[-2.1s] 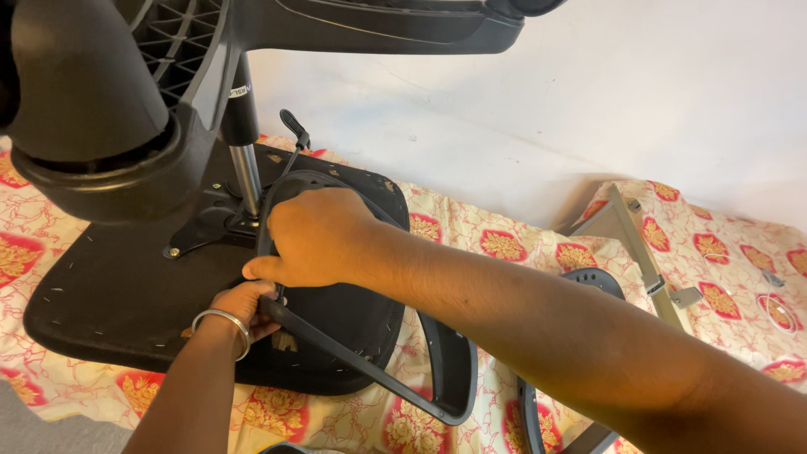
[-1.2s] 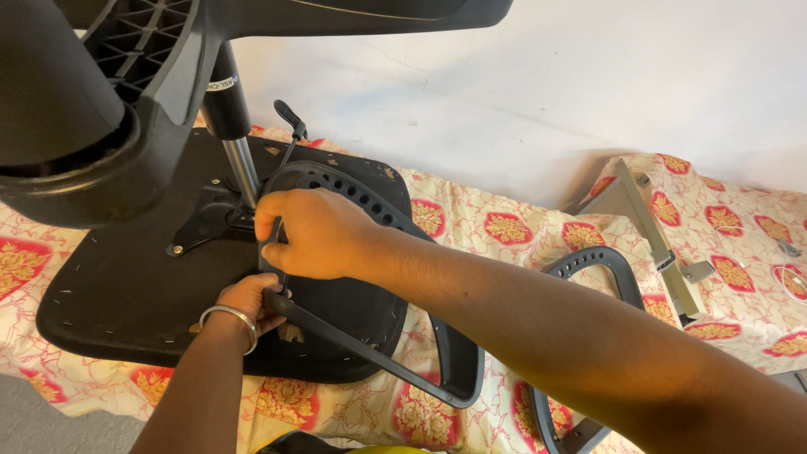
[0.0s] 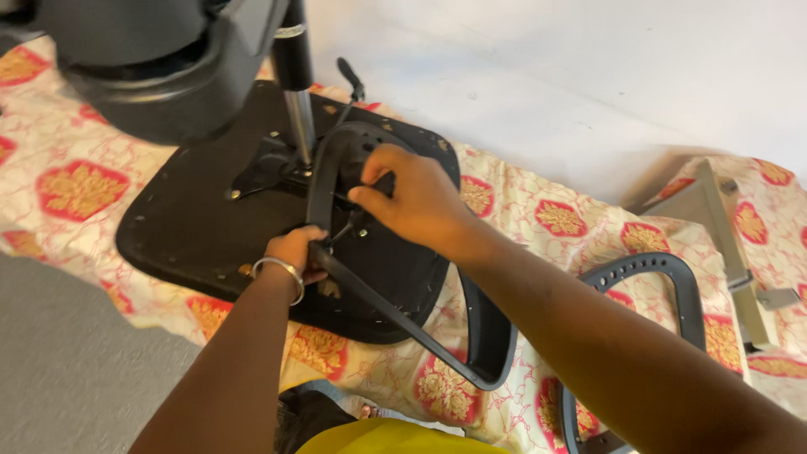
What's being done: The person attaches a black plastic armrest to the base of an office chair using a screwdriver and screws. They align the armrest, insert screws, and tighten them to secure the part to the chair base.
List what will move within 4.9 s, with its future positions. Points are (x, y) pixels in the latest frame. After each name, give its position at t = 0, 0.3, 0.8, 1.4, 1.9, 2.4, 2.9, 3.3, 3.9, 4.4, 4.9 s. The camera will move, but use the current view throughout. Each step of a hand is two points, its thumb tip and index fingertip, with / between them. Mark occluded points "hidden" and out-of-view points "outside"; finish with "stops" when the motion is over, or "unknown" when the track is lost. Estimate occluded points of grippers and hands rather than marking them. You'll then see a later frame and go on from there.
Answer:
black-handled screwdriver: (371, 199) (370, 203) (356, 223) (338, 248) (327, 219) (327, 219) (313, 203) (314, 223) (319, 220) (311, 231) (327, 201)
right hand: (352, 195)/(370, 179) (357, 191)/(376, 177) (364, 240)/(343, 210) (352, 263)/(328, 258) (321, 236)/(318, 199) (334, 235)/(308, 219) (295, 226)/(282, 174) (327, 239)/(291, 221) (325, 244)/(275, 206) (328, 242)/(297, 240) (329, 217)/(308, 187)

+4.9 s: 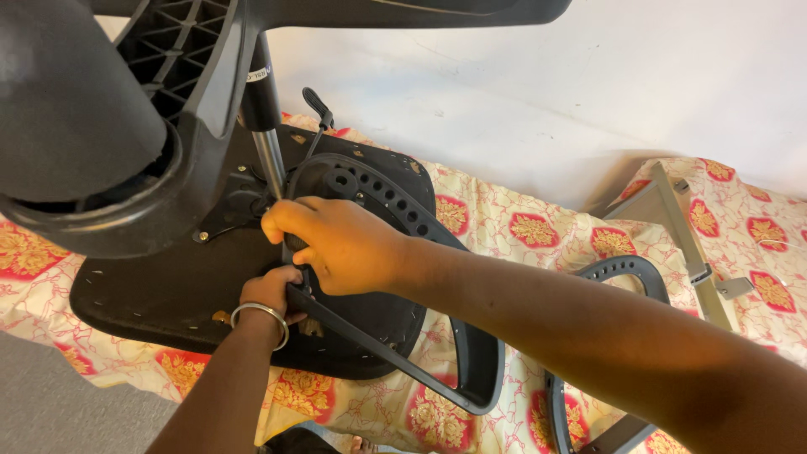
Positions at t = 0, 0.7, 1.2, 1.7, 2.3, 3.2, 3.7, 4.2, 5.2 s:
black-handled screwdriver: (296, 246) (313, 263) (299, 249) (281, 241) (305, 243) (312, 240) (362, 247) (349, 267) (327, 254)
right hand: (300, 261)/(275, 235) (327, 275)/(307, 278) (309, 266)/(282, 243) (274, 265)/(239, 219) (284, 267)/(311, 219) (290, 260)/(298, 228) (350, 247)/(365, 227) (328, 268)/(352, 251) (304, 262)/(319, 222)

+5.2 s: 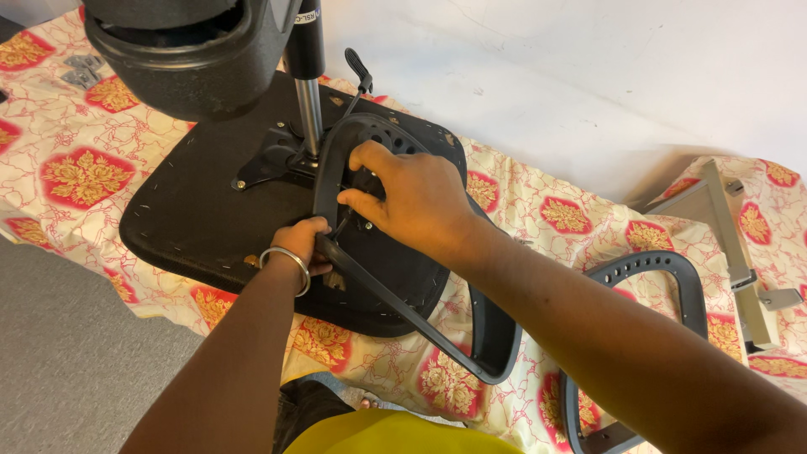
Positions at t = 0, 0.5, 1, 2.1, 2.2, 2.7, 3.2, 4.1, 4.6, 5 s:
black-handled screwdriver: (364, 195) (364, 197) (352, 196) hidden hidden (328, 220) (333, 205) (343, 180) (333, 193) (324, 204)
left hand: (327, 225)/(328, 237) (325, 228)/(327, 237) (324, 228)/(325, 239) (315, 212)/(325, 231) (318, 214)/(324, 232) (314, 220)/(324, 236) (310, 218)/(321, 228) (328, 224)/(329, 235) (314, 222)/(325, 232) (320, 222)/(326, 235)
right hand: (342, 200)/(360, 165) (344, 207)/(360, 173) (352, 211)/(321, 178) (345, 242)/(309, 229) (345, 230)/(316, 222) (340, 234)/(320, 217) (330, 245)/(302, 221) (338, 195)/(332, 162) (318, 227)/(314, 195) (311, 221)/(293, 181)

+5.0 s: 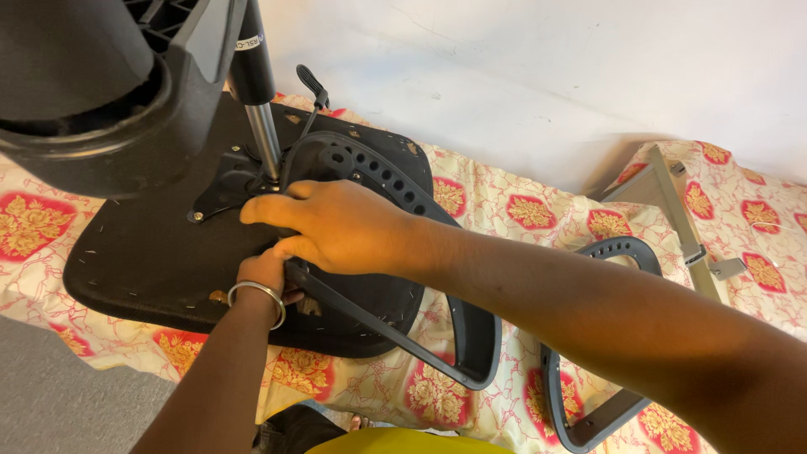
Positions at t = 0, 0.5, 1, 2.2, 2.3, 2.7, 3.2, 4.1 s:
black-handled screwdriver: (289, 235) (300, 242) (303, 258) (310, 245) (304, 245) (306, 226) hidden hidden
right hand: (276, 255)/(252, 214) (314, 262)/(300, 248) (320, 265)/(258, 284) (332, 252)/(317, 252) (326, 249)/(306, 251) (313, 238)/(298, 221) (338, 239)/(307, 247) (305, 244)/(291, 245)

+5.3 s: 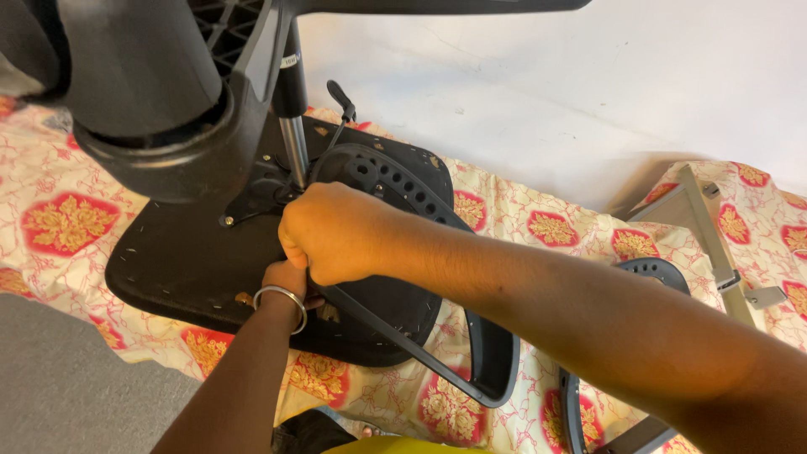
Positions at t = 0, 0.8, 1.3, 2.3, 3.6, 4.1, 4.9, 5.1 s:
black-handled screwdriver: hidden (323, 241) (341, 232) (326, 255) (332, 247) (342, 254) (493, 260) (490, 267)
left hand: (306, 247)/(318, 267) (310, 253)/(315, 260) (314, 256)/(322, 268) (307, 252)/(317, 264) (318, 262)/(319, 271) (322, 262)/(319, 269) (303, 247)/(300, 262) (409, 255)/(377, 216)
right hand: (322, 260)/(307, 262) (289, 266)/(296, 271) (311, 229)/(326, 253) (303, 210)/(320, 259) (301, 217)/(325, 251) (339, 211)/(340, 244) (553, 206)/(536, 229) (557, 218)/(538, 240)

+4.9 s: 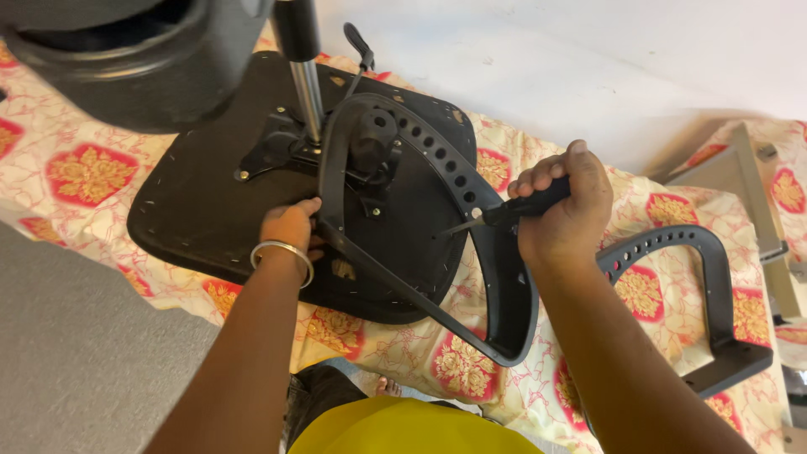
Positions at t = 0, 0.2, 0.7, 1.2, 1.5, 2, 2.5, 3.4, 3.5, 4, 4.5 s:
black-handled screwdriver: (514, 208) (510, 215) (443, 180) (435, 189) (438, 189) stops
left hand: (320, 195)/(318, 210) (425, 203)/(392, 160) (468, 204)/(463, 211) (461, 212)/(456, 216) (461, 214)/(455, 218) stops
right hand: (586, 148)/(565, 174) (589, 160)/(565, 186) (571, 196)/(565, 196) (521, 261)/(525, 252) (529, 243)/(526, 234) (537, 251)/(536, 238) (539, 237)/(541, 230) (517, 254)/(523, 252) (512, 251)/(517, 249) (522, 246)/(526, 244) (531, 247)/(533, 241)

